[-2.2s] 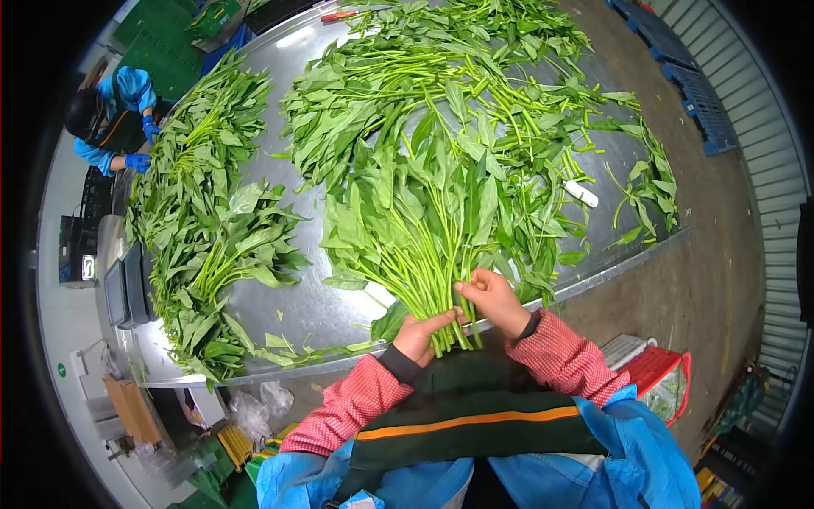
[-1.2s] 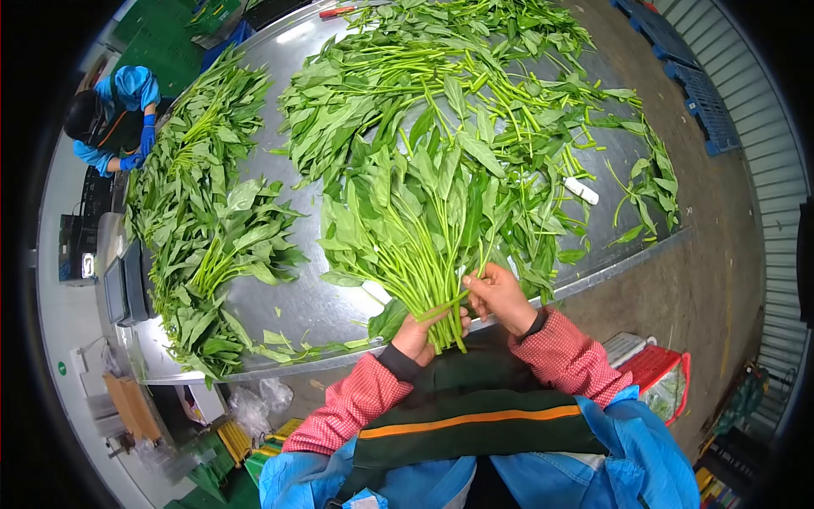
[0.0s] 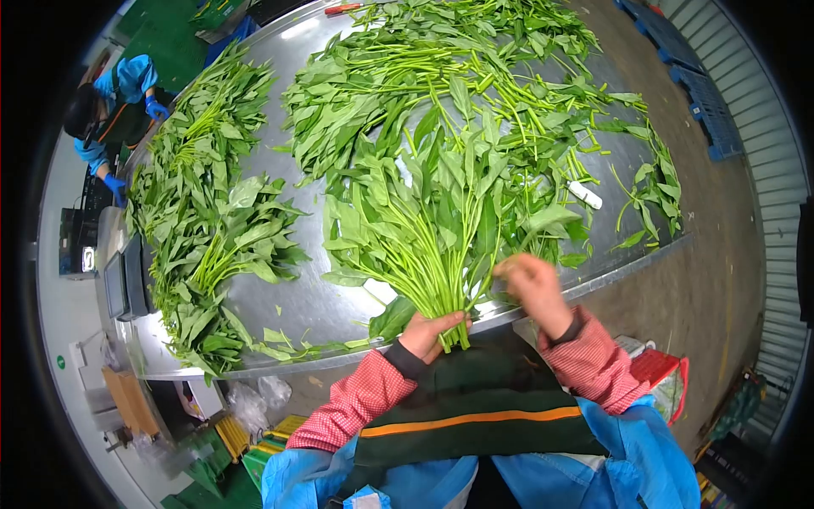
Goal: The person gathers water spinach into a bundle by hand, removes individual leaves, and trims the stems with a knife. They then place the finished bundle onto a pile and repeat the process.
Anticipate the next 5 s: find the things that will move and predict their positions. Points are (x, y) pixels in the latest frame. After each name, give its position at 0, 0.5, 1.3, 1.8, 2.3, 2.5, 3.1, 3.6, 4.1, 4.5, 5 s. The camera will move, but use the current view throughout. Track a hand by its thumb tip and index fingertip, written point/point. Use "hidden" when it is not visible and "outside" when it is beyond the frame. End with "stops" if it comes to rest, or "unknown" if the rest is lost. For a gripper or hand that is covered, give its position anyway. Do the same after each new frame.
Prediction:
bundle of water spinach: (417, 239) (419, 239) (420, 241) (417, 241) (420, 242) (419, 243) (422, 246) (416, 246) (419, 242) (411, 242) (402, 247)
left hand: (459, 316)/(463, 304) (454, 320)/(457, 303) (458, 320)/(460, 302) (466, 319)/(467, 301) (461, 319)/(464, 299) (464, 333)/(470, 311) (442, 302)/(461, 297) (441, 309)/(458, 299) (444, 310)/(458, 305) (429, 304)/(449, 294) (419, 305)/(443, 295)
right hand: (509, 271)/(501, 276) (461, 328)/(465, 319) (458, 315)/(470, 312) (470, 266)/(478, 253) (463, 302)/(472, 293) (463, 316)/(468, 312) (463, 289)/(459, 281) (452, 277)/(459, 280) (466, 325)/(448, 317) (446, 276)/(450, 271) (438, 260)/(445, 257)

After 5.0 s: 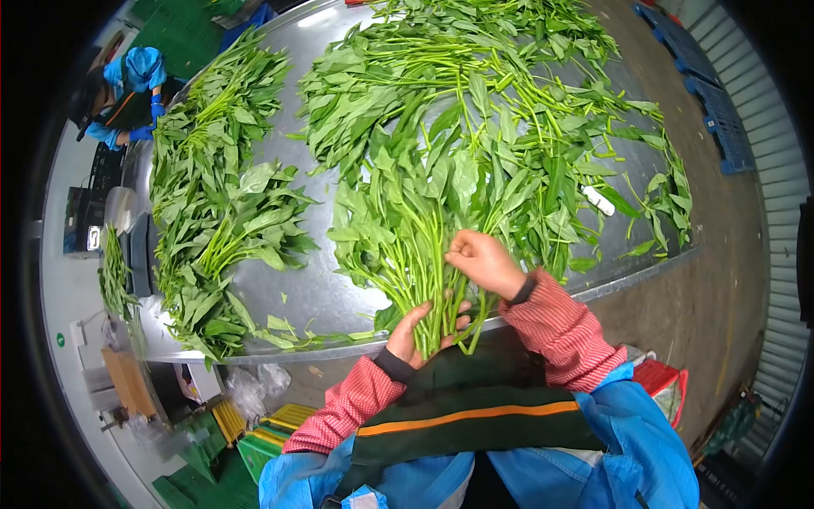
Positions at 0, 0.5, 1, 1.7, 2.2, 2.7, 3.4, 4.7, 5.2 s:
left hand: (428, 301)/(452, 292) (449, 311)/(459, 300) (452, 314)/(458, 296) (447, 319)/(454, 293) (442, 304)/(451, 292) (439, 304)/(452, 292) (442, 308)/(447, 293) (458, 314)/(461, 305) (461, 308)/(470, 299)
right hand: (449, 257)/(456, 254) (471, 299)/(471, 292) (468, 270)/(483, 261) (446, 256)/(455, 252) (447, 346)/(437, 337) (454, 281)/(457, 278) (489, 266)/(496, 263) (487, 301)/(514, 300) (479, 280)/(492, 289)

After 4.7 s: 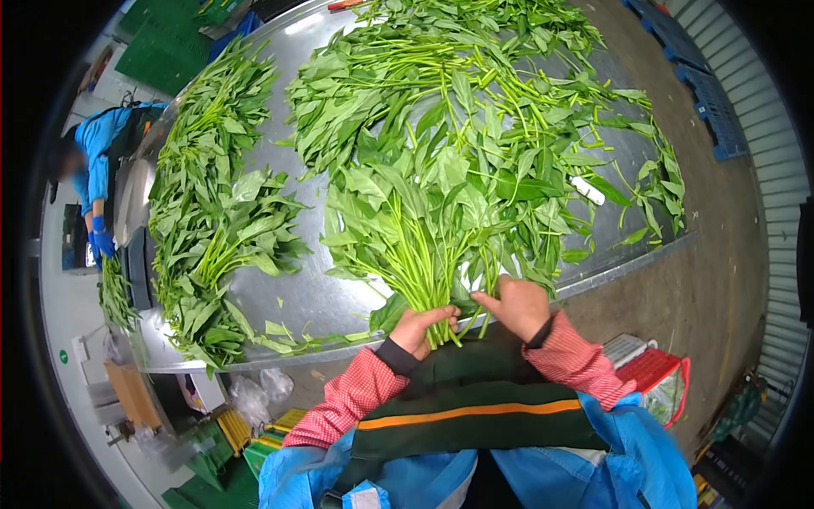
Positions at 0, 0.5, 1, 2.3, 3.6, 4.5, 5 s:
bundle of water spinach: (404, 244) (414, 230) (424, 220) (397, 255) (284, 298) (348, 193) (339, 189)
left hand: (450, 311)/(453, 301) (452, 304)/(462, 295) (459, 316)/(461, 297) (284, 288)/(286, 243) (325, 284)/(313, 278) (380, 287)/(374, 269) (364, 279)/(349, 272)
right hand: (479, 296)/(506, 294) (469, 275)/(483, 284) (458, 280)/(464, 294) (471, 273)/(459, 266) (383, 365)/(373, 354) (383, 336)/(375, 317) (338, 271)/(344, 251)

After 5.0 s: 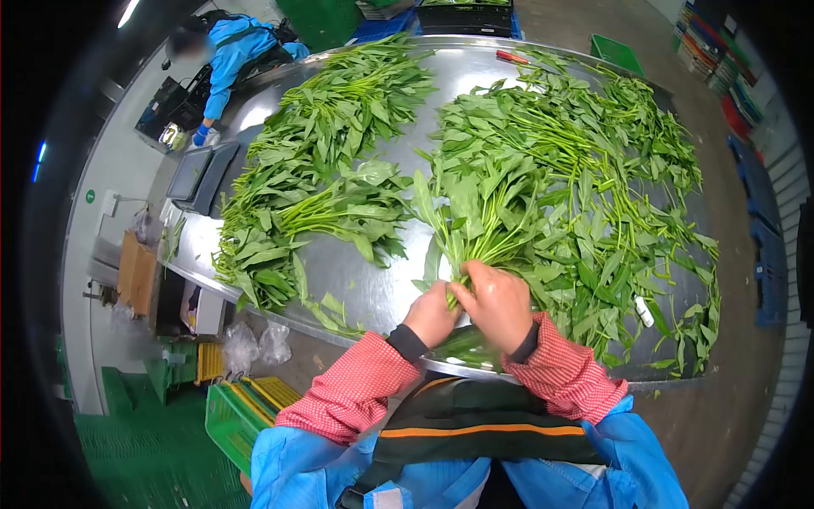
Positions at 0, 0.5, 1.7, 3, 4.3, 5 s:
bundle of water spinach: (476, 223) (483, 231) (510, 248) (505, 238) (468, 215) (467, 322)
left hand: (461, 303)/(448, 292) (465, 308)/(456, 292) (486, 320)/(475, 303) (490, 315)/(484, 300) (481, 295)/(489, 300) (363, 322)/(380, 330)
right hand: (458, 288)/(470, 275) (468, 311)/(469, 313) (485, 335)/(484, 327) (504, 313)/(509, 309) (531, 358)/(535, 341) (422, 341)/(414, 323)

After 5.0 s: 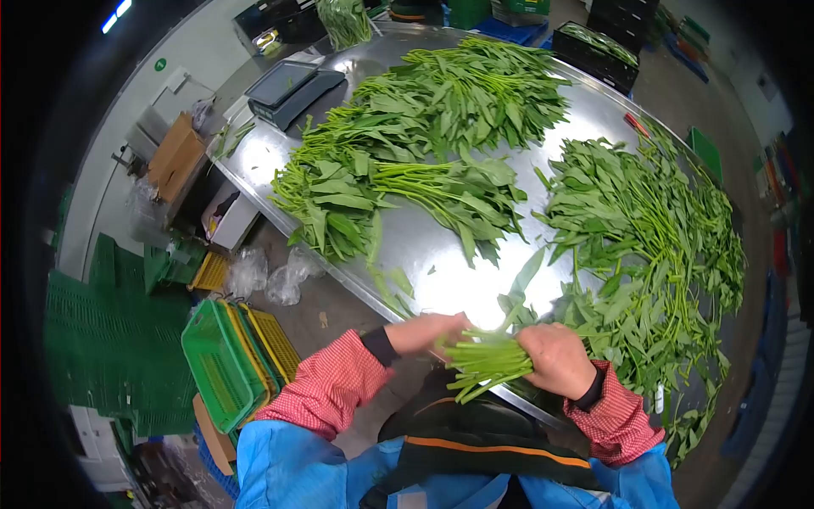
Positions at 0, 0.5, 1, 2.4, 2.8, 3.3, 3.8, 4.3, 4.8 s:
bundle of water spinach: (541, 354) (492, 286) (436, 219) (412, 214) stops
white-handled curved knife: (659, 392) (659, 392) (659, 392) (654, 394) (726, 438) (633, 346) stops
heap of loose leaf scraps: (617, 337) (617, 337) (617, 337) (666, 378) (723, 410) (762, 305) stops
left hand: (465, 321)/(468, 334) (393, 275)/(386, 263) (413, 308)/(411, 300) (616, 373)/(652, 334) (668, 429)/(698, 409) (631, 394)/(637, 386) (615, 353)/(619, 346) (616, 345)/(619, 337) (617, 347)/(620, 339)
right hand: (520, 362)/(525, 344) (446, 272)/(456, 247) (386, 233)/(388, 206) (663, 418)/(669, 416) (717, 455)/(715, 449) (660, 371)/(671, 366) (653, 251)/(664, 230) (655, 257)/(674, 230) (653, 259)/(665, 246)

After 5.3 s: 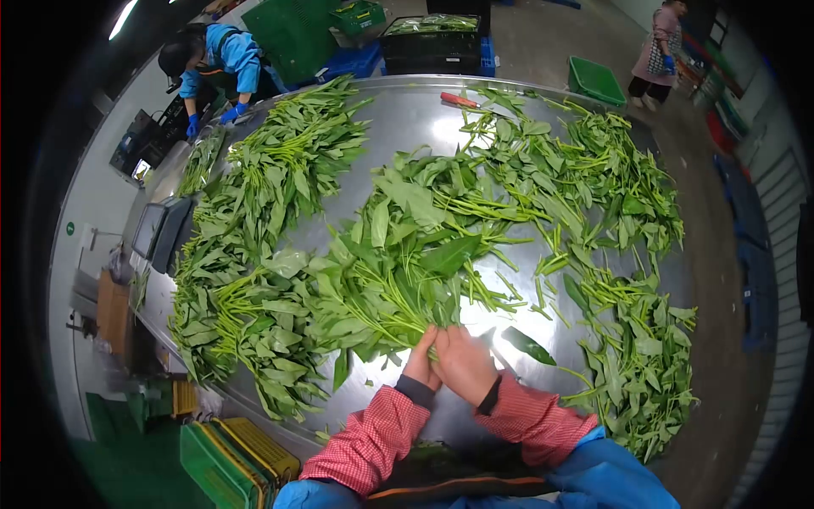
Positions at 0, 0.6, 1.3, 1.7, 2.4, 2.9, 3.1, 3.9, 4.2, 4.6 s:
bundle of water spinach: (382, 295) (397, 309) (391, 314) (399, 333) (386, 365) (400, 368) (399, 371) (413, 407) (410, 403) (426, 416)
white-handled curved knife: (516, 377) (516, 377) (516, 377) (516, 377) (516, 377) (516, 377) (516, 377) (537, 391) (548, 398) hidden
left hand: (432, 329)/(444, 324) (405, 333)/(427, 325) (402, 349)/(421, 347) (411, 391)/(426, 389) (419, 419)/(437, 418) (435, 439)/(424, 436) (418, 467)/(428, 441) (464, 435)/(467, 407) (460, 422)/(462, 410) (481, 440)/(484, 429)
right hand: (437, 356)/(445, 342) (507, 242)/(513, 235) (452, 323)/(456, 321) (434, 392)/(439, 374) (426, 447)/(417, 432) (444, 459)/(437, 441) (444, 468)/(437, 441) (510, 391)/(522, 380) (543, 427)/(541, 416) (530, 429)/(533, 426)

